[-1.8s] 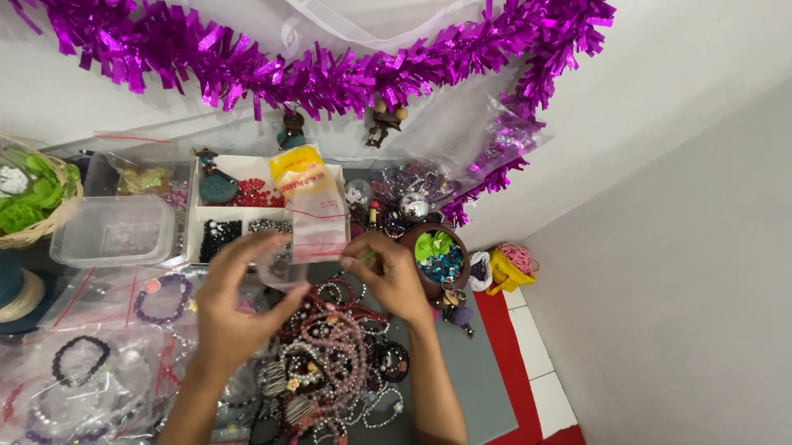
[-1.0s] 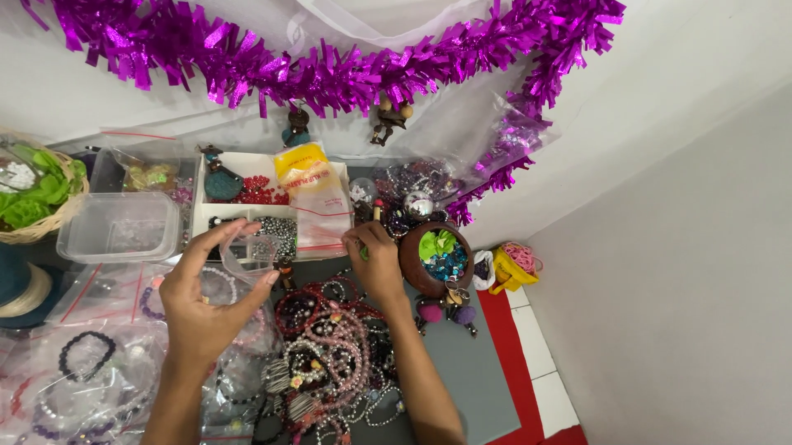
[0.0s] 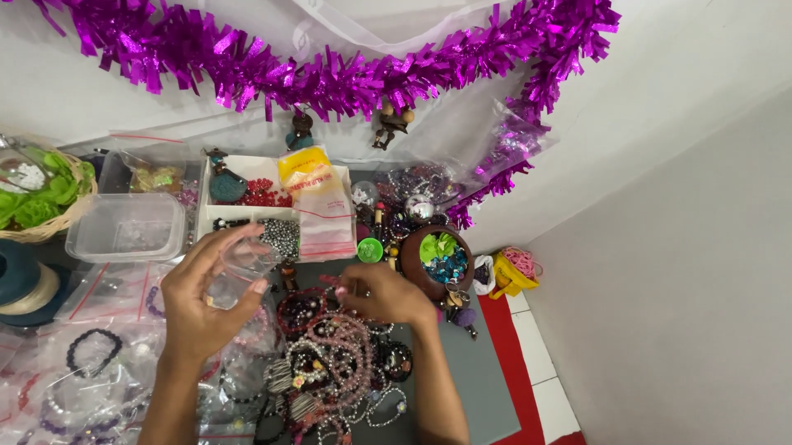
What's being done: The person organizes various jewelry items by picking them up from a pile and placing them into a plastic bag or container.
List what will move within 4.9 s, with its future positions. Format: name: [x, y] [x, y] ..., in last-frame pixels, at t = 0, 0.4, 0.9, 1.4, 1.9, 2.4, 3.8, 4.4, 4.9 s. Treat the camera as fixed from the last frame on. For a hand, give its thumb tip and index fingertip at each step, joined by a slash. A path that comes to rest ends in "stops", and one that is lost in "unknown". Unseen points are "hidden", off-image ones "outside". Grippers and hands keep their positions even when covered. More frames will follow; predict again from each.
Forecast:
clear zip bag with red seal: [244, 263] [274, 286] [267, 285] [275, 284] [287, 288] [297, 295] [297, 288] stops
silver bead bracelet: hidden hidden hidden hidden [354, 282] [325, 278] [350, 268] [336, 275] [322, 276]
red bead bracelet with pink charm: [322, 293] [345, 273] [313, 312] stops
left hand: [265, 280]/[252, 232] [294, 307]/[286, 253] [290, 302]/[281, 256] [293, 304]/[285, 255] [306, 311]/[293, 254] [327, 315]/[315, 258] [319, 313]/[304, 249] [327, 313]/[310, 252] [327, 300]/[309, 244]
right hand: [344, 303]/[339, 291] [368, 275]/[358, 252] [345, 292]/[334, 285] [343, 291]/[338, 284] [371, 272]/[365, 256] [341, 278]/[341, 261] [353, 267]/[345, 254] [343, 268]/[344, 253] [328, 278]/[339, 271]

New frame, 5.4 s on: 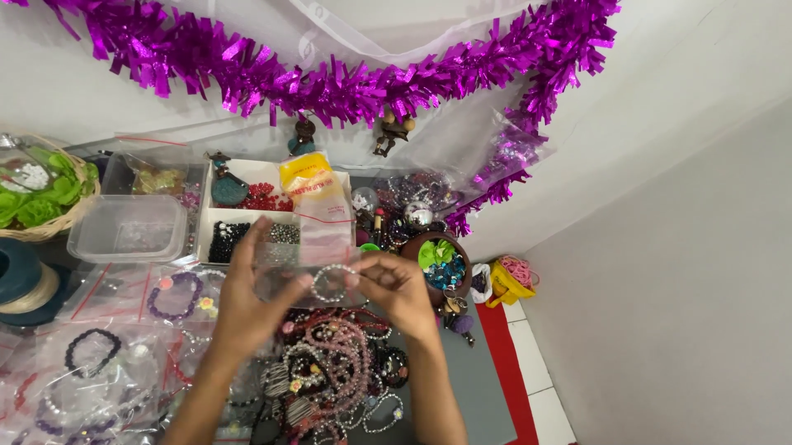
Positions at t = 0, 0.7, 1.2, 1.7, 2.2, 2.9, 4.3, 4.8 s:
clear zip bag with red seal: [307, 282] [313, 278] [307, 277] [307, 268] [307, 270] [310, 276] [310, 275] [304, 259]
silver bead bracelet: [333, 283] [332, 278] [324, 285] [326, 267] [318, 273] [313, 268] [294, 280] [284, 269]
left hand: [315, 281]/[268, 221] [287, 274]/[285, 263] [289, 273]/[303, 255] [296, 283]/[302, 255] [294, 277]/[297, 253] [296, 283]/[302, 261] [296, 278]/[305, 254] [287, 274]/[291, 248]
right hand: [349, 282]/[346, 272] [353, 269]/[350, 263] [345, 279]/[341, 272] [344, 257]/[342, 252] [344, 269]/[348, 263] [330, 284]/[328, 270] [342, 286]/[326, 281] [365, 246]/[359, 235]

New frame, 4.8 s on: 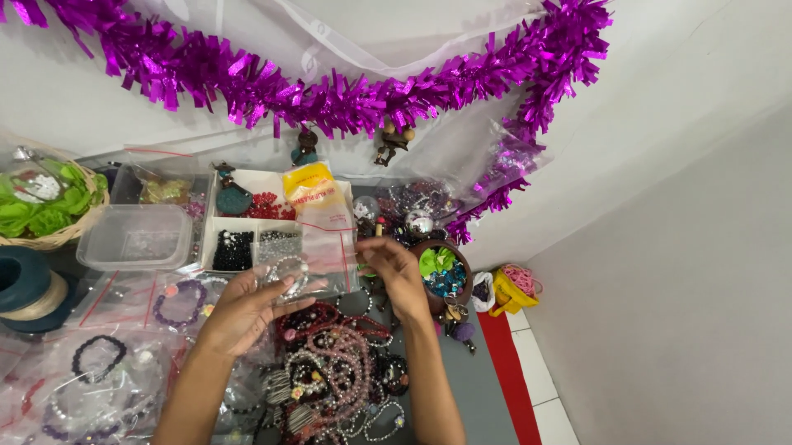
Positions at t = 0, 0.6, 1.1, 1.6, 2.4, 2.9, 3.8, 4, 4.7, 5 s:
clear zip bag with red seal: [307, 267] [299, 264] [303, 267] [305, 267] [315, 272] [321, 279] [322, 282] [318, 278] [306, 259] [302, 257]
silver bead bracelet: [287, 277] [283, 274] [290, 278] [291, 276] [301, 282] [303, 286] [310, 289] [308, 288] [292, 273] [288, 272]
left hand: [290, 281]/[295, 257] [287, 280]/[290, 257] [292, 284]/[297, 259] [292, 281]/[298, 257] [303, 287]/[309, 261] [307, 292]/[317, 269] [309, 296]/[308, 264] [308, 295]/[310, 266] [295, 280]/[297, 256] [288, 278]/[290, 256]
right hand: [367, 253]/[361, 243] [340, 267]/[338, 265] [341, 268]/[343, 269] [342, 271]/[346, 272] [355, 265]/[357, 262] [353, 259]/[358, 262] [364, 255]/[364, 256] [364, 254]/[361, 253] [349, 265]/[349, 266] [347, 269]/[350, 269]

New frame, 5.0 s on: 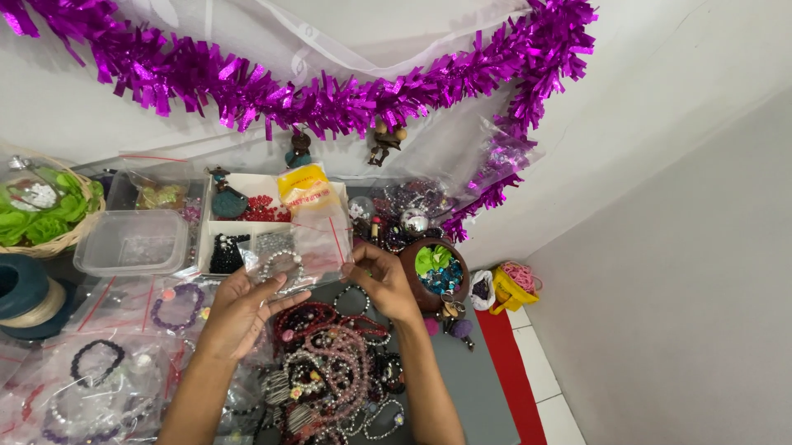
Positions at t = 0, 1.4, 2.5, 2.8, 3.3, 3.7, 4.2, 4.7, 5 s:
clear zip bag with red seal: [296, 257] [307, 290] [109, 288] [121, 301] [115, 311] [121, 309] [136, 306] stops
silver bead bracelet: [282, 272] hidden hidden hidden hidden hidden [183, 296] stops
clear zip bag with red seal: hidden hidden [319, 242] [319, 242] [319, 242] [323, 246] [318, 269] [308, 276] [310, 278]
left hand: [283, 278]/[285, 257] [297, 290]/[299, 277] [107, 293]/[92, 272] [94, 301]/[96, 277] [111, 303]/[90, 301] [188, 286]/[186, 275] [302, 292]/[296, 279] [306, 298]/[290, 244] [331, 331]/[312, 250]
right hand: [341, 268]/[344, 268] [326, 280]/[325, 278] [337, 260]/[338, 257] [336, 261]/[337, 258] [335, 269]/[330, 259] [348, 258]/[352, 258] [314, 306]/[325, 301] [332, 282]/[315, 270] [322, 298]/[330, 260]

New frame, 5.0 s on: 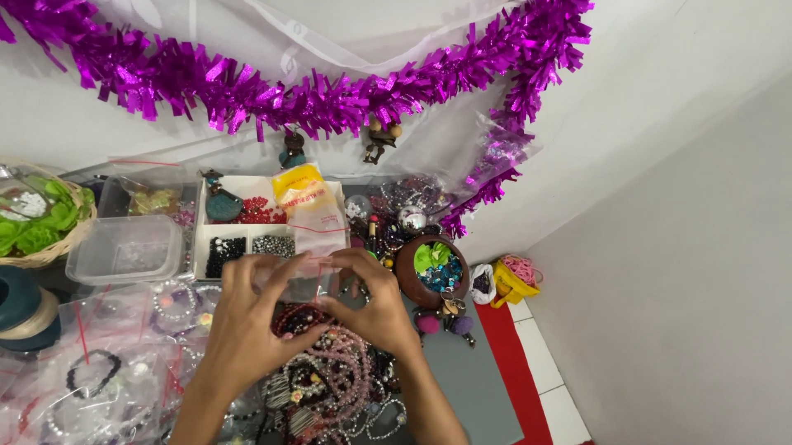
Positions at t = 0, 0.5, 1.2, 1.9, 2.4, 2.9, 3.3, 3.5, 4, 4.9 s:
clear zip bag with red seal: [304, 281] [286, 286] [238, 268] [243, 270] [246, 272] [251, 271] [268, 279] [280, 290] [290, 291] [300, 295]
black and white bead bracelet: [347, 301] [347, 301] [347, 301] [347, 301] [345, 300] [343, 300] [327, 286] [340, 274] [331, 273] [298, 301]
left hand: [328, 333]/[306, 252] [307, 300]/[286, 254] [260, 281]/[224, 237] [265, 283]/[236, 242] [265, 292]/[238, 245] [268, 290]/[246, 244] [286, 305]/[268, 251] [298, 312]/[287, 255] [309, 315]/[292, 258] [329, 314]/[303, 261]
right hand: [318, 300]/[324, 262] [343, 298]/[340, 271] [334, 380]/[316, 330] [339, 322]/[336, 323] [343, 343]/[326, 315] [358, 301]/[339, 285] [354, 281]/[347, 284] [368, 263]/[364, 250] [357, 270]/[351, 257] [320, 301]/[318, 281]

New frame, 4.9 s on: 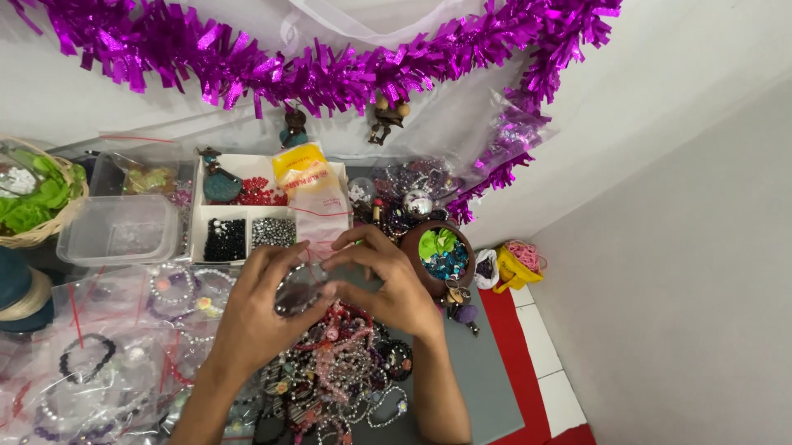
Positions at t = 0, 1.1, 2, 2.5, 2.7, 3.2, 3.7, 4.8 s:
clear zip bag with red seal: [303, 283] [314, 250] [315, 249] [317, 251] [317, 251] [308, 249] [305, 263] [297, 265]
black and white bead bracelet: [301, 289] [300, 269] [299, 272] [302, 274] [301, 275] [292, 274] [291, 283] [277, 287]
left hand: [333, 303]/[307, 247] [285, 273]/[286, 259] [278, 281]/[286, 261] [284, 280]/[293, 259] [283, 279]/[292, 257] [272, 277]/[284, 256] [271, 284]/[284, 264] [261, 286]/[273, 271]
right hand: [324, 290]/[323, 269] [362, 242]/[360, 228] [360, 238]/[357, 240] [359, 235]/[356, 233] [357, 236]/[357, 240] [355, 237]/[351, 241] [342, 241]/[341, 240] [323, 243]/[326, 249]

